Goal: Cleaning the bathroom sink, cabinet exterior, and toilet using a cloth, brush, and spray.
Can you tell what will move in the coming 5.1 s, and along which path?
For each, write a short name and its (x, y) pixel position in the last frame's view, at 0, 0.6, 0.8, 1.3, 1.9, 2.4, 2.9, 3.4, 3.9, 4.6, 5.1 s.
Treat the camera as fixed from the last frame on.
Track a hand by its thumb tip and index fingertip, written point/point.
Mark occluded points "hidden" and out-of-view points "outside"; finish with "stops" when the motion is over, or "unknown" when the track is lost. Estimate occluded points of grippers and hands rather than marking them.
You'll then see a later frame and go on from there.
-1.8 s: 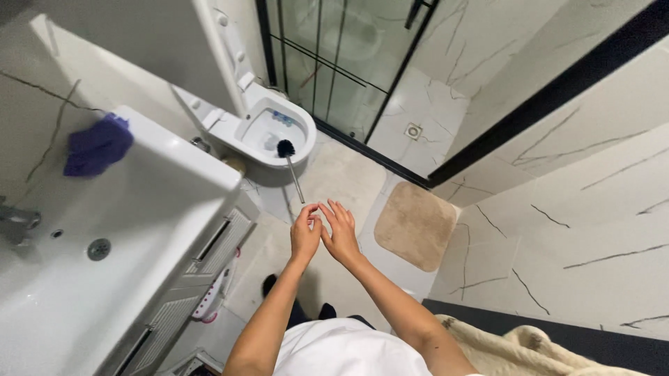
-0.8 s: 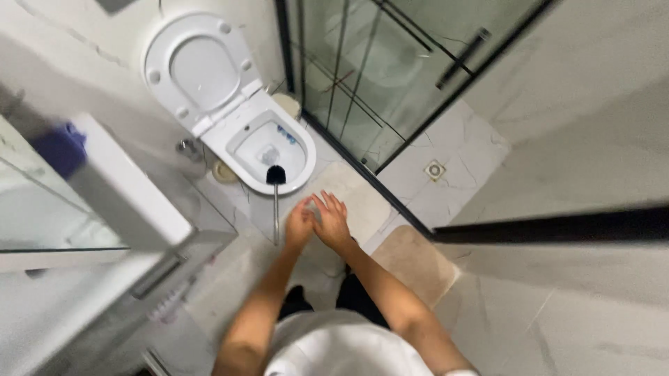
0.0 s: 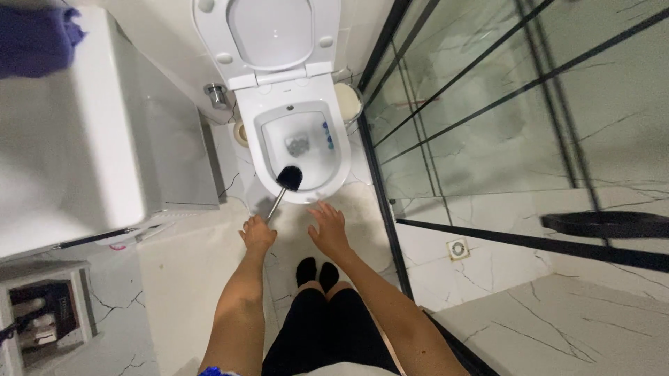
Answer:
black toilet brush with metal handle: (281, 194) (280, 171) (280, 161) (294, 153) (285, 153) (278, 155) (289, 145) (277, 148) (307, 183) (276, 171) (279, 174)
left hand: (276, 231)/(259, 215) (270, 188)/(266, 183) (273, 170)/(273, 161) (291, 161)/(290, 160) (282, 162)/(281, 157) (276, 162)/(280, 160) (291, 151)/(290, 147) (288, 154)/(287, 147) (295, 191)/(300, 185) (271, 179)/(272, 175) (273, 184)/(280, 172)
right hand: (309, 227)/(310, 209) (314, 206)/(313, 194) (314, 201)/(313, 189) (317, 197)/(317, 188) (315, 194)/(313, 187) (319, 189)/(318, 182) (323, 179)/(321, 174) (325, 183)/(322, 177) (323, 186)/(321, 180) (322, 208)/(321, 200) (322, 200)/(320, 193)

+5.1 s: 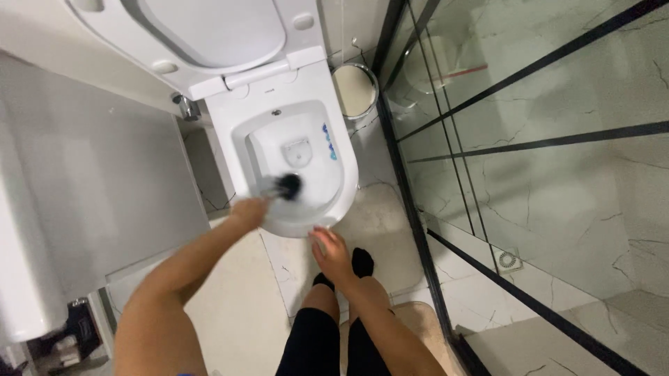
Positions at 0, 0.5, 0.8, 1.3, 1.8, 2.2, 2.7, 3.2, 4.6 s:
black toilet brush with metal handle: (271, 195) (283, 210) (276, 194) (257, 183) (292, 172) (284, 188) (296, 180) (290, 186) (244, 158)
left hand: (263, 210)/(271, 193) (268, 217)/(270, 207) (277, 206)/(277, 202) (261, 206)/(260, 193) (281, 184)/(283, 179) (268, 210)/(282, 191) (283, 205)/(288, 184) (275, 208)/(285, 191) (238, 175)/(234, 166)
right hand: (313, 243)/(310, 233) (313, 245)/(311, 237) (295, 232)/(293, 229) (306, 226)/(300, 226) (300, 220)/(295, 218) (300, 223)/(295, 220) (298, 206)/(292, 202) (305, 202)/(300, 196) (292, 203)/(295, 186)

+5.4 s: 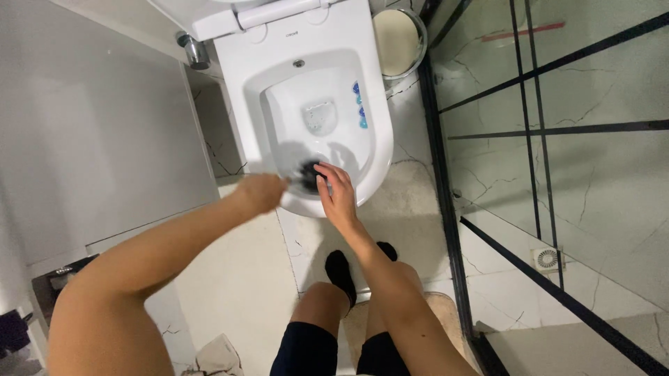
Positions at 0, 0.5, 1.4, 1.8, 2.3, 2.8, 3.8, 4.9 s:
black toilet brush with metal handle: (291, 182) (311, 190) (296, 180) (308, 181) (299, 77) (276, 149) (266, 94) (262, 131)
left hand: (270, 187)/(277, 174) (284, 199)/(301, 190) (269, 185)/(290, 172) (277, 183)/(290, 179) (286, 92)/(285, 87) (265, 161)/(269, 153) (250, 113)/(251, 103) (251, 152)/(244, 144)
right hand: (318, 178)/(316, 167) (327, 175)/(325, 164) (321, 179)/(319, 171) (323, 181)/(321, 174) (324, 184)/(321, 177) (330, 186)/(328, 178) (328, 190)/(325, 182) (323, 191)/(321, 184)

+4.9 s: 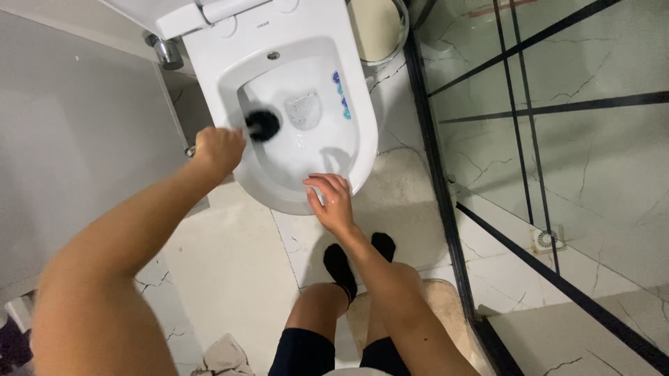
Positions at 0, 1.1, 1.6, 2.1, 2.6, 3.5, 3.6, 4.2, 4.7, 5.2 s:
black toilet brush with metal handle: (243, 132) (272, 79) (300, 183) (238, 98) (237, 98) (314, 165) (314, 172) (321, 150) (246, 148) (274, 184)
left hand: (234, 154)/(226, 146) (258, 94)/(254, 83) (267, 196)/(286, 178) (226, 127)/(228, 116) (225, 121)/(225, 103) (297, 178)/(306, 169) (293, 184)/(302, 174) (298, 172)/(309, 158) (233, 167)/(233, 159) (255, 193)/(261, 190)
right hand: (309, 189)/(306, 182) (310, 191)/(308, 185) (315, 187)/(313, 180) (314, 193)/(312, 187) (312, 197)/(310, 190) (317, 200)/(313, 196) (315, 201)/(312, 196) (307, 201)/(305, 196) (308, 203)/(305, 200) (317, 222)/(312, 218)

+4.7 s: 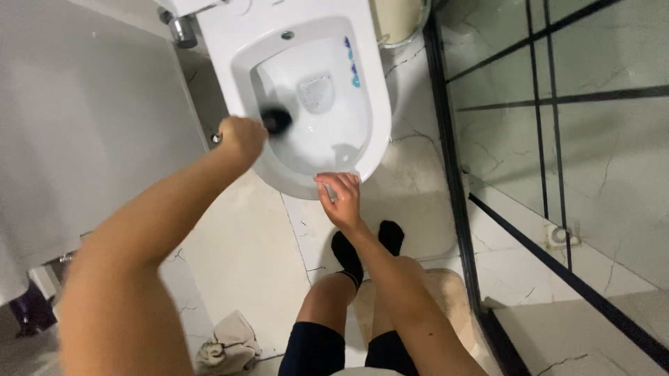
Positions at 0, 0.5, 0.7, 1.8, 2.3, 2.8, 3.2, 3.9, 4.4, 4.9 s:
black toilet brush with metal handle: (259, 126) (287, 165) (298, 144) (330, 153) (329, 153) (320, 144) (313, 133) (311, 123) (300, 143) (298, 136)
left hand: (246, 146)/(247, 138) (268, 172)/(273, 170) (281, 178)/(281, 157) unknown
right hand: (320, 185)/(317, 181) (328, 203)/(323, 199) (313, 193)/(302, 200) (322, 172)/(322, 176) (322, 173)/(321, 178) (315, 157)/(310, 163) (312, 157)/(302, 161) (340, 202)/(336, 193) (340, 213)/(334, 206) (335, 218)/(330, 212)

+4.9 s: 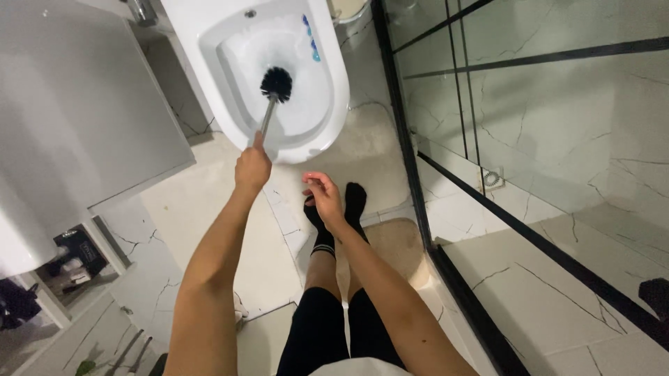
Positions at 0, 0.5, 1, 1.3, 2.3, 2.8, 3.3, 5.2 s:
black toilet brush with metal handle: (269, 112) (258, 95) (269, 108) (280, 132) (234, 131) (169, 106) (207, 73) hidden
left hand: (260, 153)/(259, 132) (257, 154)/(249, 132) (262, 168)/(256, 142) (269, 174)/(265, 149) (233, 189)/(225, 169) (189, 160)/(175, 142) (210, 98)/(206, 86) outside
right hand: (310, 178)/(304, 175) (308, 183)/(304, 180) (310, 190)/(306, 184) (307, 191)/(303, 186) (292, 185)/(289, 180) (281, 171)/(277, 165) (293, 156)/(290, 151) (328, 173)/(323, 167)

